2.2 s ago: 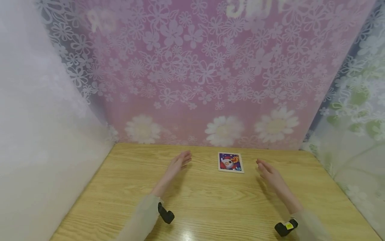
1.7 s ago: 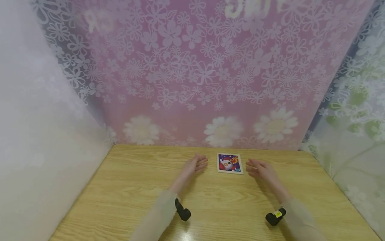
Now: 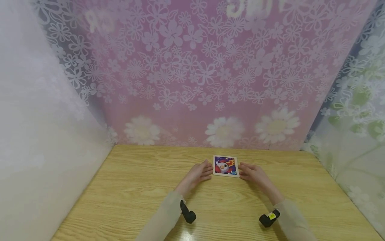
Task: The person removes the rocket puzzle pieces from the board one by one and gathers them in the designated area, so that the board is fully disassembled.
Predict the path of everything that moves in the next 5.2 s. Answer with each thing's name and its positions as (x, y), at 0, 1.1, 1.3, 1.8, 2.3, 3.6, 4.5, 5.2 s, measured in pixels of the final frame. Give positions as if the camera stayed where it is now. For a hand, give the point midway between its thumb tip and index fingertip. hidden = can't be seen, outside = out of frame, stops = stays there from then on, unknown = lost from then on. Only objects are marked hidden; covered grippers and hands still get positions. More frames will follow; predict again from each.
square wooden puzzle board: (226, 166) (223, 169) (222, 170) (220, 171) (218, 173) (214, 176) (213, 180) (212, 182)
purple corner puzzle piece: (218, 159) (215, 163) (214, 163) (212, 164) (211, 165) (206, 169) (205, 171) (204, 174)
purple and red edge puzzle piece: (224, 160) (222, 163) (221, 164) (219, 165) (218, 166) (213, 169) (211, 172) (211, 174)
left hand: (213, 163) (210, 166) (209, 167) (207, 168) (206, 169) (200, 172) (198, 175) (198, 178)
right hand: (244, 165) (242, 168) (242, 168) (240, 169) (239, 170) (234, 174) (233, 177) (233, 180)

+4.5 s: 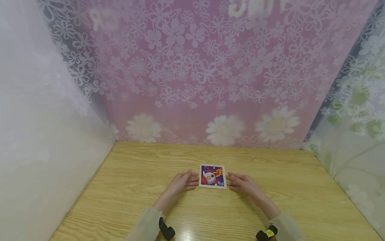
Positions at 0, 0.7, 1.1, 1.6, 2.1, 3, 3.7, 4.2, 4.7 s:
square wooden puzzle board: (213, 177) (212, 179) (213, 181) (213, 182) (213, 183) (213, 185) (213, 187) stops
purple corner puzzle piece: (205, 169) (204, 171) (205, 173) (205, 174) (205, 174) (205, 177) stops
purple and red edge puzzle piece: (212, 169) (211, 171) (212, 173) (212, 174) (212, 175) (212, 177) stops
left hand: (199, 172) (198, 175) (198, 177) (199, 178) (199, 180) (199, 182) stops
right hand: (233, 174) (233, 177) (233, 178) (234, 180) (235, 181) (235, 184) stops

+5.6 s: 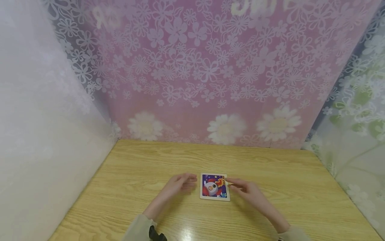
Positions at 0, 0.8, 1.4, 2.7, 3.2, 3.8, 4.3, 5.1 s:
left hand: (197, 174) (202, 167) (207, 168) (209, 171) stops
right hand: (231, 182) (217, 193) (215, 195) stops

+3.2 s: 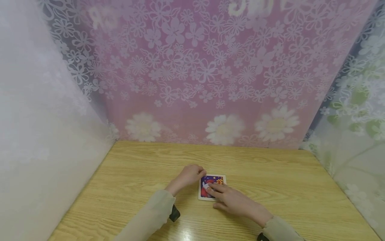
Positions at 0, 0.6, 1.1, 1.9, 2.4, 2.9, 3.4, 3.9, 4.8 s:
purple corner puzzle piece: (204, 179) (205, 178) (204, 178) (204, 178) (199, 175) (184, 171) (169, 170) (157, 168) (151, 166)
left hand: (210, 172) (210, 174) (209, 174) (210, 174) (202, 170) (187, 166) (172, 166) (160, 163) (153, 163)

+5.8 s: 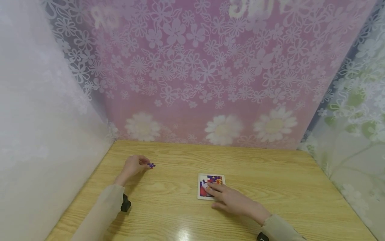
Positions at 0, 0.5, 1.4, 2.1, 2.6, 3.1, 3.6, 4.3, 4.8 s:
left hand: (154, 164) (155, 154) (184, 157) (204, 166) (212, 170) (213, 174) stops
right hand: (212, 195) (211, 196) (219, 196) stops

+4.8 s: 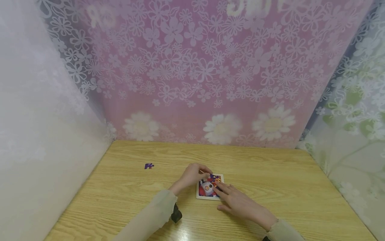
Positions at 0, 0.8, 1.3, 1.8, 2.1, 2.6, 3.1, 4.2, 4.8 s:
purple and red edge puzzle piece: (211, 177) (211, 177) (209, 176) (204, 173) (199, 172) (189, 170) (178, 168) (163, 165) (165, 165)
left hand: (215, 174) (215, 174) (212, 172) (207, 169) (203, 168) (193, 165) (182, 163) (167, 161) (168, 163)

